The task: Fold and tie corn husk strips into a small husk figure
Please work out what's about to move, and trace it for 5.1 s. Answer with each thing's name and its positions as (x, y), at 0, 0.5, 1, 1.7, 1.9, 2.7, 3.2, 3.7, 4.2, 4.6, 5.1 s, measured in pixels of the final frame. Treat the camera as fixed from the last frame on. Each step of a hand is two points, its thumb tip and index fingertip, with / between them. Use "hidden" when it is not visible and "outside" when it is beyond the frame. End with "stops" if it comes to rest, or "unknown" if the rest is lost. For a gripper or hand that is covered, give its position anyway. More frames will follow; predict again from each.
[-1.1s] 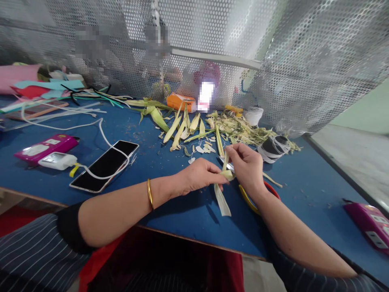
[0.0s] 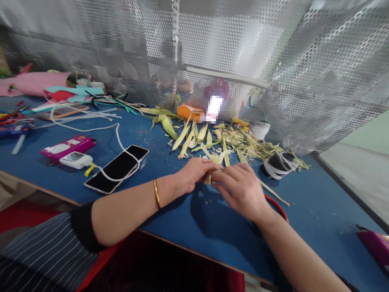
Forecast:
woven corn husk strips: (213, 165) (218, 163) (218, 163) (217, 165) (217, 164) (222, 171) (224, 172) (218, 167) (225, 182) (229, 187) (225, 175)
left hand: (224, 167)/(218, 170) (226, 166)/(222, 169) (219, 163)/(221, 166) (223, 161)/(223, 165) (227, 171)/(222, 167) (228, 167)/(227, 177) (230, 167)/(226, 179) (223, 169)/(218, 171) (234, 183)/(230, 194) (235, 191)/(231, 202) (230, 170)/(227, 181)
right hand: (216, 180)/(212, 179) (217, 176)/(214, 176) (212, 191)/(206, 195) (227, 167)/(227, 176) (226, 169)/(229, 181) (227, 165)/(228, 172) (230, 162)/(230, 171) (225, 174)/(232, 187) (223, 170)/(227, 179) (227, 166)/(232, 177) (229, 163)/(228, 177)

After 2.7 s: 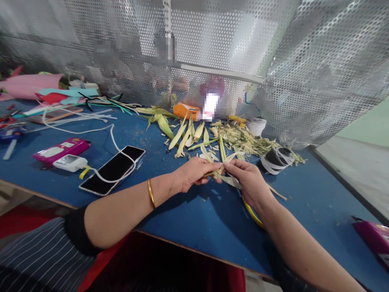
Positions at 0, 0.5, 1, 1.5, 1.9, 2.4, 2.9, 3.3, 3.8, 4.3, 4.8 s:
woven corn husk strips: (219, 169) (221, 170) (215, 165) (222, 179) (225, 185) (221, 173) (221, 171) (215, 161) (215, 162) (212, 157) (215, 161)
left hand: (225, 165)/(224, 174) (226, 165)/(222, 176) (220, 166)/(215, 169) (231, 181)/(227, 191) (232, 188)/(228, 199) (227, 167)/(224, 178) (227, 170)/(224, 179) (222, 165)/(218, 163) (223, 164)/(215, 160) (219, 153)/(215, 160) (221, 160)/(220, 165)
right hand: (223, 162)/(225, 169) (227, 159)/(227, 169) (222, 172)/(229, 184) (220, 167)/(224, 177) (223, 164)/(229, 174) (225, 160)/(225, 174) (235, 155)/(233, 160) (218, 179)/(209, 177) (219, 182)/(210, 186) (216, 180)/(207, 171) (218, 169)/(223, 183)

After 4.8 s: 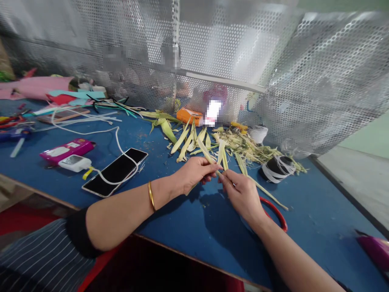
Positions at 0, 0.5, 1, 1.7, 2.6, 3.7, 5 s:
woven corn husk strips: (217, 167) (216, 168) (223, 176) (220, 181) (218, 169) (218, 170) (214, 165)
left hand: (223, 167)/(222, 171) (216, 158)/(219, 170) (227, 179)/(225, 185) (224, 186)/(218, 194) (220, 167)/(219, 172) (219, 168)/(220, 168) (216, 159)/(220, 167)
right hand: (220, 175)/(224, 189) (224, 170)/(222, 186) (227, 168)/(229, 177) (222, 174)/(219, 177) (221, 176)/(222, 189) (218, 174)/(218, 186) (228, 169)/(225, 168)

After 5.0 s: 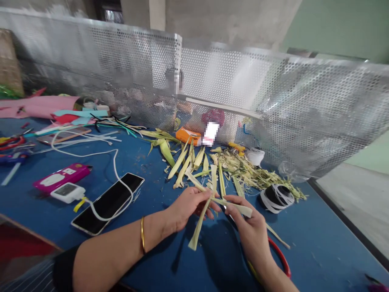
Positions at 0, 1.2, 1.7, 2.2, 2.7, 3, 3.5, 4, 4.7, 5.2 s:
woven corn husk strips: (212, 197) (220, 192) (214, 197) (213, 200) (216, 214) (215, 218) (221, 226) (219, 213) (214, 204) (211, 203)
left hand: (215, 191)/(219, 199) (216, 204)/(221, 191) (217, 197)/(216, 193) (215, 199)/(217, 197) (222, 214)/(223, 217) (219, 229)/(217, 238) (228, 238)/(223, 247) (218, 211)/(215, 223) (218, 210)/(220, 205) (220, 201)/(217, 200)
right hand: (226, 203)/(224, 200) (227, 203)/(225, 211) (223, 208)/(220, 213) (221, 206)/(220, 213) (232, 201)/(233, 197) (214, 215)/(214, 217) (224, 209)/(228, 222) (235, 213)/(233, 217) (223, 213)/(218, 217) (218, 218)/(209, 212)

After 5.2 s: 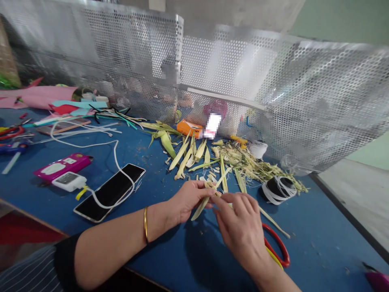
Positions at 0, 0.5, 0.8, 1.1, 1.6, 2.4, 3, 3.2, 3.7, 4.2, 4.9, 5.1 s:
woven corn husk strips: (212, 193) (220, 197) (218, 196) (209, 185) (217, 196) (212, 187) (218, 194) (219, 195) (220, 199) (221, 202) (220, 198) (220, 196)
left hand: (222, 191)/(218, 190) (225, 198)/(223, 196) (225, 203)/(223, 197) (216, 187)/(213, 184) (219, 204)/(218, 205) (216, 192)/(216, 190) (220, 199)/(219, 197) (220, 200)/(220, 199) (218, 203)/(220, 207) (216, 205)/(215, 204) (218, 201)/(216, 200) (218, 198)/(216, 198)
right hand: (219, 208)/(210, 202) (227, 195)/(227, 203) (222, 193)/(228, 208) (223, 195)/(221, 199) (230, 198)/(223, 197) (229, 195)/(226, 195) (225, 194)/(226, 201) (223, 196)/(226, 203) (222, 196)/(221, 194) (224, 197)/(220, 198) (224, 195)/(226, 194) (220, 198)/(224, 199)

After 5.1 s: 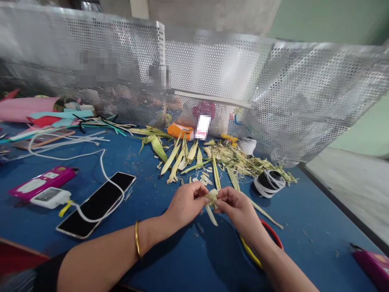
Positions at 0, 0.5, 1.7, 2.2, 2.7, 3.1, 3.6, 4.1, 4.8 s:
woven corn husk strips: (212, 197) (213, 197) (219, 214) (218, 210) (213, 202) (214, 204) (204, 191) (206, 192) (209, 197)
left hand: (211, 199)/(209, 199) (208, 198)/(209, 197) (216, 218)/(220, 224) (223, 216)/(221, 220) (221, 208)/(214, 214) (220, 208)/(217, 213) (215, 196)/(206, 200) (217, 198)/(209, 194) (218, 204)/(213, 197)
right hand: (212, 199)/(217, 200) (214, 199)/(219, 204) (224, 186)/(224, 199) (222, 187)/(220, 196) (217, 191)/(220, 201) (220, 189)/(223, 201) (205, 212)/(200, 215) (207, 219)/(200, 226) (215, 198)/(214, 205)

